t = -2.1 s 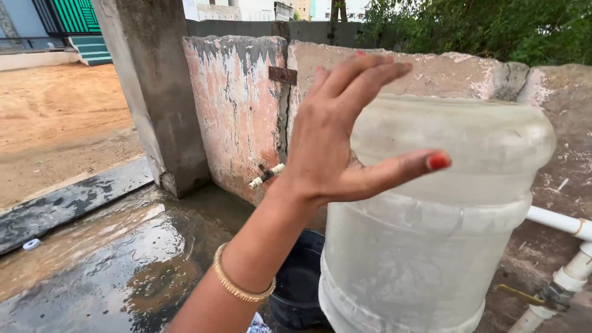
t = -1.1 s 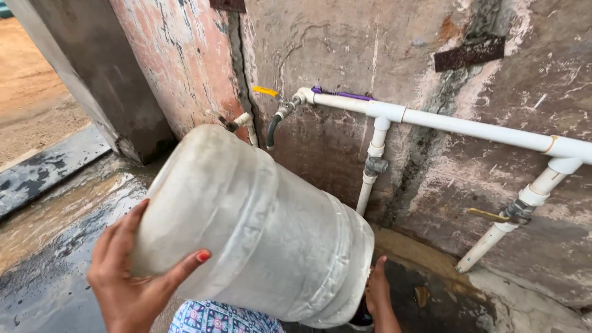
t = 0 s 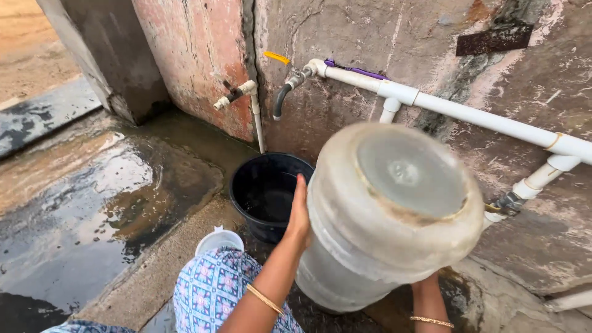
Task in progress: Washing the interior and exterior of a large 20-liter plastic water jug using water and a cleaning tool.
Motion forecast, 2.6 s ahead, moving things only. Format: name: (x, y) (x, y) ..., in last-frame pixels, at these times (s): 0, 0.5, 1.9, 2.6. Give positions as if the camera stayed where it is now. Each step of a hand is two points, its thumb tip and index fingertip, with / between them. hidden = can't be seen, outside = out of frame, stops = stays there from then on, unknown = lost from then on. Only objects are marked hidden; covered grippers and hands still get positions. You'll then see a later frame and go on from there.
large translucent plastic water jug: (384, 217) (403, 214) (170, 106) (79, 233)
left hand: (295, 177)/(322, 180) (305, 171)/(333, 170) (61, 157)/(116, 122) (85, 295)/(141, 253)
right hand: (445, 221)/(414, 211) (469, 228)/(451, 207) (446, 115)/(414, 25) (64, 201)/(110, 172)

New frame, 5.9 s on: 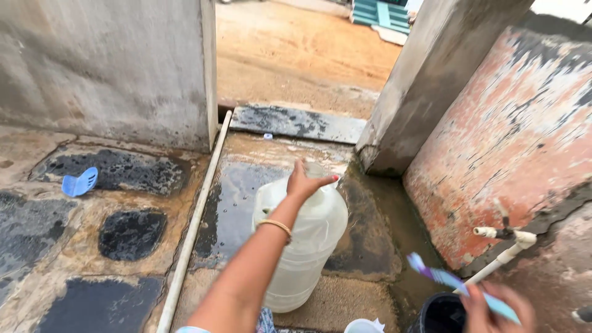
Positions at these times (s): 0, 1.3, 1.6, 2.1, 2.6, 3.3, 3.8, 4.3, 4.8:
large translucent plastic water jug: (298, 242) (334, 271) (334, 261) (341, 259) (340, 258) (350, 260) (347, 260) (351, 261) (351, 267)
purple and teal toothbrush: (460, 286) (379, 234) (375, 232) (382, 234) (373, 231) (375, 234) (377, 241) (389, 241) (375, 245)
left hand: (332, 180)/(305, 165) (383, 255)/(370, 227) (377, 250)/(378, 221) (384, 255)/(372, 238) (382, 248)/(374, 235) (380, 256)/(389, 216) (382, 258)/(380, 231) (384, 261)/(382, 234) (382, 269)/(385, 233)
right hand: (463, 263)/(478, 265) (387, 222)/(381, 221) (381, 219)/(375, 220) (391, 222)/(385, 223) (381, 219)/(373, 222) (379, 223)/(371, 227) (396, 219)/(383, 230) (412, 216)/(396, 226) (388, 217)/(381, 230)

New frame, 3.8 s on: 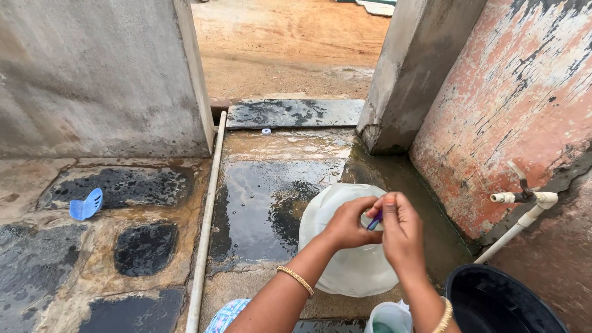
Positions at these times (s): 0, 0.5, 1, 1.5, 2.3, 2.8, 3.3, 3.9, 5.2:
large translucent plastic water jug: (350, 242) (353, 243) (354, 249) (362, 245) (347, 247) (348, 247) (343, 244) (349, 246) (353, 246)
left hand: (383, 236)/(378, 209) (385, 238)/(380, 212) (385, 247)/(384, 210) (384, 246)/(379, 202) (381, 252)/(388, 212) (378, 251)/(383, 223) (369, 247)/(373, 218) (370, 244)/(364, 222) (384, 249)/(386, 225)
right hand: (391, 195)/(380, 208) (406, 191)/(391, 202) (383, 194)/(378, 208) (374, 198)/(371, 212) (401, 190)/(388, 202) (383, 193)/(378, 207) (378, 190)/(374, 207) (363, 204)/(364, 216) (395, 194)/(387, 209)

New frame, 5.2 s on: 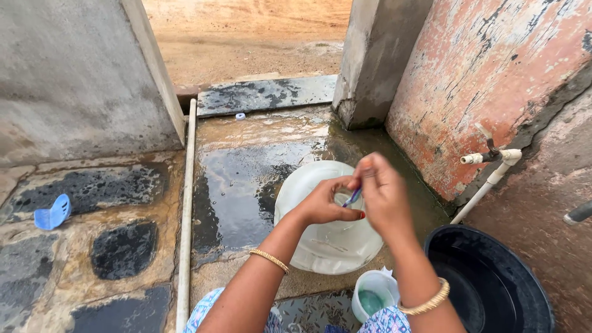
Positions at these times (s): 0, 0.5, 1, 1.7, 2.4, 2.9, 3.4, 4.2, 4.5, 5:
purple and teal toothbrush: (354, 196) (348, 199) (352, 197) (351, 199) (350, 202) (364, 198) (354, 203) hidden hidden (345, 187)
left hand: (358, 219)/(359, 195) (359, 219)/(356, 197) (357, 216)/(350, 195) (359, 225)/(358, 204) (355, 223)/(355, 182) (366, 228)/(367, 198) (357, 225)/(354, 199) (344, 226)/(339, 201) (346, 227)/(340, 204) (353, 218)/(353, 182)
right hand: (360, 163)/(355, 180) (353, 165)/(351, 182) (352, 169)/(350, 181) (348, 174)/(346, 186) (349, 176)/(346, 189) (370, 157)/(364, 175) (355, 168)/(354, 182) (340, 176)/(342, 189) (337, 182)/(340, 192) (341, 181)/(338, 186)

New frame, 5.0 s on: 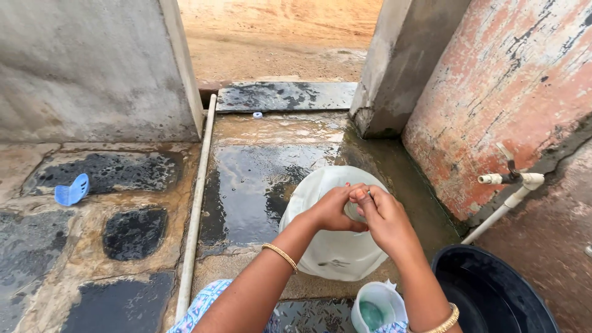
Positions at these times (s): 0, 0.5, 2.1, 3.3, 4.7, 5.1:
left hand: (366, 228)/(370, 192) (380, 227)/(380, 202) (382, 201)/(386, 201) (367, 230)/(377, 193) (370, 225)/(375, 201) (363, 225)/(364, 206)
right hand: (360, 190)/(355, 195) (376, 181)/(368, 190) unknown

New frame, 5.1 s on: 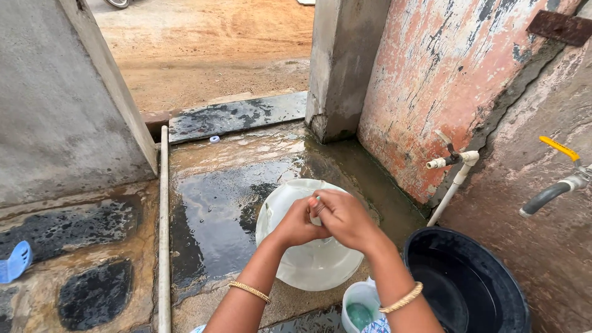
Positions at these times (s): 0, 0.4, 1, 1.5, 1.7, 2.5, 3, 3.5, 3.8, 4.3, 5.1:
purple and teal toothbrush: (318, 203) (319, 205) (317, 211) (321, 214) (311, 209) (324, 211) (323, 207) (332, 214) (326, 214) (326, 216) (327, 207)
left hand: (330, 233)/(328, 214) (332, 234)/(331, 207) (329, 227)/(325, 210) (338, 232)/(332, 211) (334, 223)/(329, 203) (338, 232)/(336, 200) (337, 229)/(333, 209) (337, 238)/(335, 192) (341, 231)/(340, 198) (340, 229)/(341, 214) (340, 226)/(332, 196)
right hand: (311, 203)/(319, 213) (312, 204)/(317, 208) (309, 202)/(319, 210) (313, 197)/(321, 211) (308, 194)/(315, 201) (325, 182)/(330, 197) (315, 195)/(323, 206) (332, 190)/(330, 205) (325, 193)/(328, 208) (322, 193)/(326, 207) (324, 189)/(325, 199)

